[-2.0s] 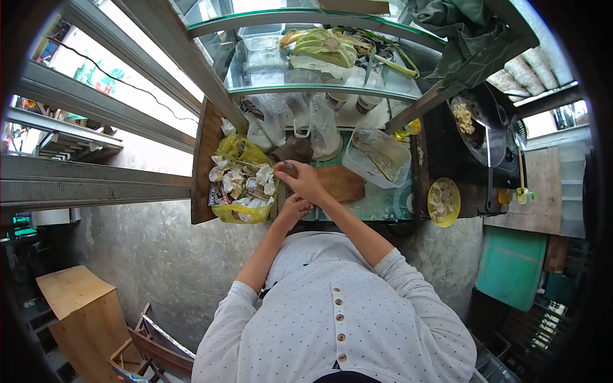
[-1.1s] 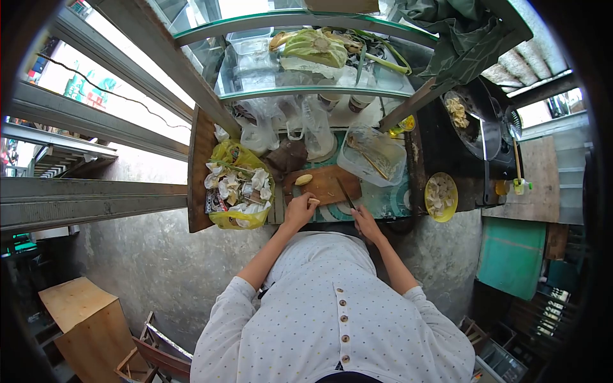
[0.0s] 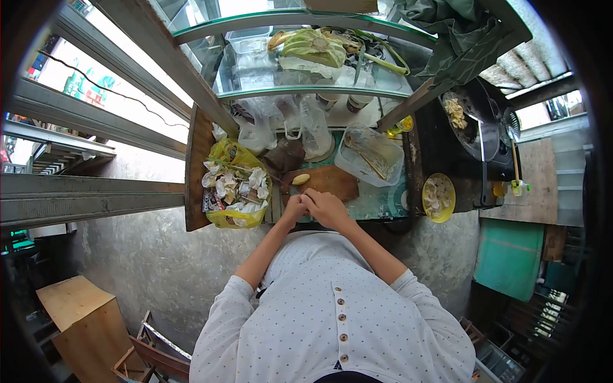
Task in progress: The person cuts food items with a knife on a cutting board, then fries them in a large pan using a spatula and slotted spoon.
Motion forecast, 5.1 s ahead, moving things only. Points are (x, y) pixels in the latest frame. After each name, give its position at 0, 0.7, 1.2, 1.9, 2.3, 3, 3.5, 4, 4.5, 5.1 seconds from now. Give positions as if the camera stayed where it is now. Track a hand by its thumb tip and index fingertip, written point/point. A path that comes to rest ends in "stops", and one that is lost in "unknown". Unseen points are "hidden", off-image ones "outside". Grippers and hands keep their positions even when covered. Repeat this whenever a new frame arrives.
kitchen knife: (290, 187) (332, 209) (332, 218) (333, 206) (285, 191) (322, 185) (330, 211) (343, 213) (334, 217) (330, 188)
peeled pale yellow food piece: (318, 197) (311, 197) (313, 196) (298, 191) (299, 192) (300, 193) (316, 192) (314, 194) (316, 200) (317, 193)
left hand: (313, 201)/(315, 202) (313, 196)/(311, 196) (313, 199)/(310, 195) (299, 194)/(298, 187) (304, 200)/(301, 192) (303, 198)/(298, 190) (319, 195)/(316, 192) (310, 191)/(316, 195) (314, 197)/(315, 205) (318, 196)/(310, 198)
right hand: (304, 196)/(309, 203) (338, 217)/(343, 219) (336, 218)/(338, 223) (339, 215)/(343, 217) (299, 195)/(301, 202) (333, 195)/(329, 205) (342, 215)/(337, 225) (348, 213)/(347, 216) (341, 217)/(342, 223) (342, 201)/(344, 195)

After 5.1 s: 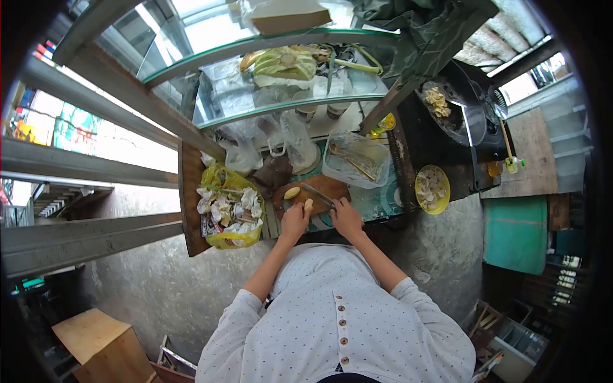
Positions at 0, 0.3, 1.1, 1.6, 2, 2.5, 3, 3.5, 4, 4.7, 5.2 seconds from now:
metal spatula with black handle: (468, 132) (468, 132) (490, 137) (491, 123) (489, 128) (470, 123) (490, 132) (491, 131) (487, 127) (499, 121) (481, 122)
batch of golden fried food pieces: (437, 101) (437, 101) (437, 101) (431, 97) (437, 94) (430, 92) (439, 107) (442, 104) (438, 103) (446, 91) (434, 103)
left hand: (310, 207)/(303, 210) (305, 199)/(298, 191) (351, 213)/(347, 210) (358, 217)/(355, 214) (350, 218)/(346, 216) (342, 220)/(338, 219) (343, 212)/(340, 209) (334, 219)/(331, 218) (343, 215)/(340, 212) (407, 229)/(404, 228) (435, 226)/(433, 224)
right hand: (333, 209)/(335, 203) (346, 192)/(347, 177) (507, 158)/(505, 162) (511, 156)/(508, 148) (505, 158)/(506, 148) (489, 143)/(486, 143) (512, 171)/(509, 161) (504, 154)/(501, 156) (509, 164)/(508, 153) (516, 150)/(514, 140) (507, 140)/(500, 135)

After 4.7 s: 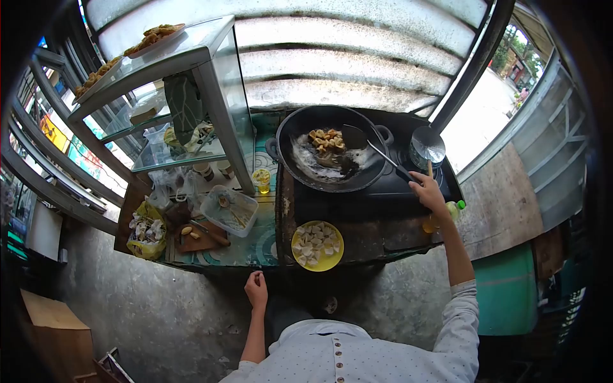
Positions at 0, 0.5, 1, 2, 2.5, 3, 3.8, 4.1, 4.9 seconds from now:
metal spatula with black handle: (383, 155) (357, 162) (372, 165) (381, 147) (379, 146) (393, 141) (357, 144) (310, 155) (283, 168)
slotted spoon with wooden handle: (428, 156) (428, 156) (428, 156) (428, 156) (428, 156) (428, 156) (431, 157) (431, 127) (342, 152)
batch of golden fried food pieces: (327, 141) (315, 156) (324, 157) (324, 156) (324, 156) (324, 156) (324, 156) (324, 156) (313, 141)
left hand: (261, 274)/(260, 273) (284, 274)/(284, 272) (259, 253)/(260, 252) (253, 269)/(252, 266) (244, 278)/(241, 276) (386, 233)/(386, 231) (368, 192)/(363, 193) (321, 204)/(312, 207) (296, 220)/(288, 221)
right hand: (410, 184)/(411, 172) (393, 174)/(387, 172) (402, 176)/(398, 174) (414, 160)/(409, 156) (412, 159)/(407, 156) (425, 167)/(423, 158) (431, 186)/(439, 179) (455, 163)/(453, 153) (377, 158)/(375, 157)

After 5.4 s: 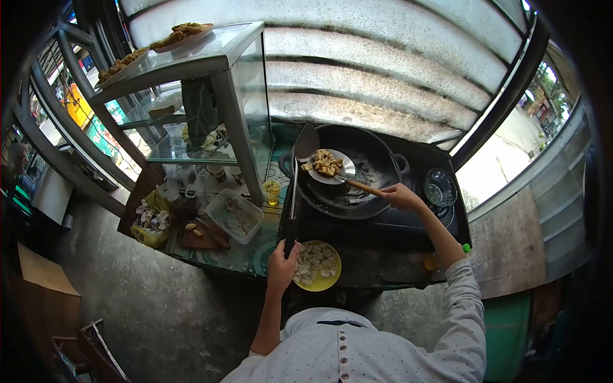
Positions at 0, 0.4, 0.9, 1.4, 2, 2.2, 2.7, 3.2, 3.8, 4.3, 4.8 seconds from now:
metal spatula with black handle: (295, 190) (304, 193) (297, 199) (295, 200) (303, 201) (307, 201) (320, 201) (317, 208) (328, 199) stops
slotted spoon with wooden handle: (347, 179) (367, 180) (380, 171) (347, 185) (362, 167) (378, 163) (385, 177) (389, 178) (389, 182) stops
batch of golden fried food pieces: (324, 163) (342, 170) (353, 170) (319, 173) (337, 148) (355, 141) (365, 156) (369, 155) (369, 157) (366, 155) (365, 160)
left hand: (298, 244)/(294, 248) (306, 250)/(302, 250) (302, 253)/(301, 256) (300, 253)/(298, 257) (307, 252)/(302, 256) (310, 251)/(303, 252) (319, 253)/(314, 258) (314, 258)/(304, 254) (318, 239)/(307, 228) (306, 244)/(296, 236) (287, 256)/(287, 255)
right hand: (382, 195)/(379, 193) (403, 194)/(401, 189) (420, 184)/(417, 178) (389, 202)/(384, 198) (396, 190)/(392, 187) (411, 192)/(408, 187) (416, 209)/(414, 200) (421, 212)/(418, 205) (420, 218)/(418, 211) stops

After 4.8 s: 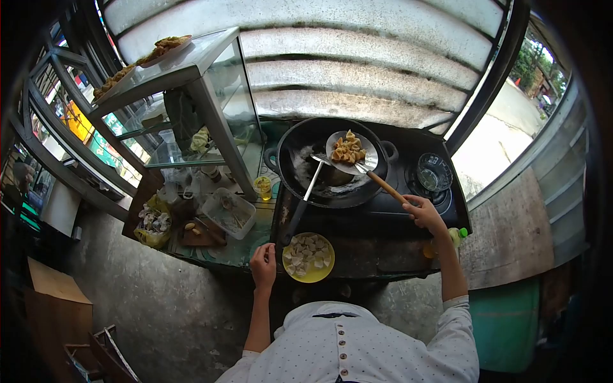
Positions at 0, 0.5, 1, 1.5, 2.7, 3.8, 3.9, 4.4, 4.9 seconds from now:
slotted spoon with wooden handle: (367, 170) (366, 178) (364, 182) (363, 184) (364, 183) (365, 178) (364, 177) (370, 157) (365, 177)
batch of golden fried food pieces: (349, 148) (347, 157) (344, 163) (343, 166) (343, 166) (347, 158) (347, 157) (351, 135) (346, 157)
left hand: (271, 246)/(272, 246) (275, 247)/(275, 247) (285, 246)/(282, 247) stops
right hand: (404, 205)/(403, 198) (402, 214)/(401, 203) (400, 217)/(401, 206) (401, 215)/(400, 204) (401, 213)/(399, 203) (400, 211)/(398, 200) (401, 209)/(399, 198) (412, 199)/(410, 187) (403, 212)/(400, 201)

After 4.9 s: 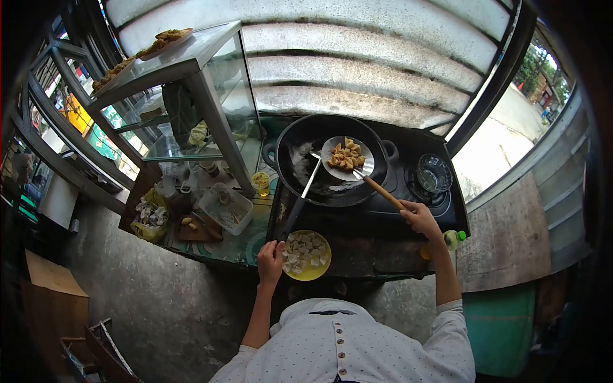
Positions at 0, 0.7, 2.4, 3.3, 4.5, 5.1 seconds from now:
right hand: (401, 213)/(399, 201) (408, 202)/(405, 194) (398, 211)/(397, 200) (397, 213)/(396, 201) (405, 211)/(403, 198) (412, 206)/(407, 194)

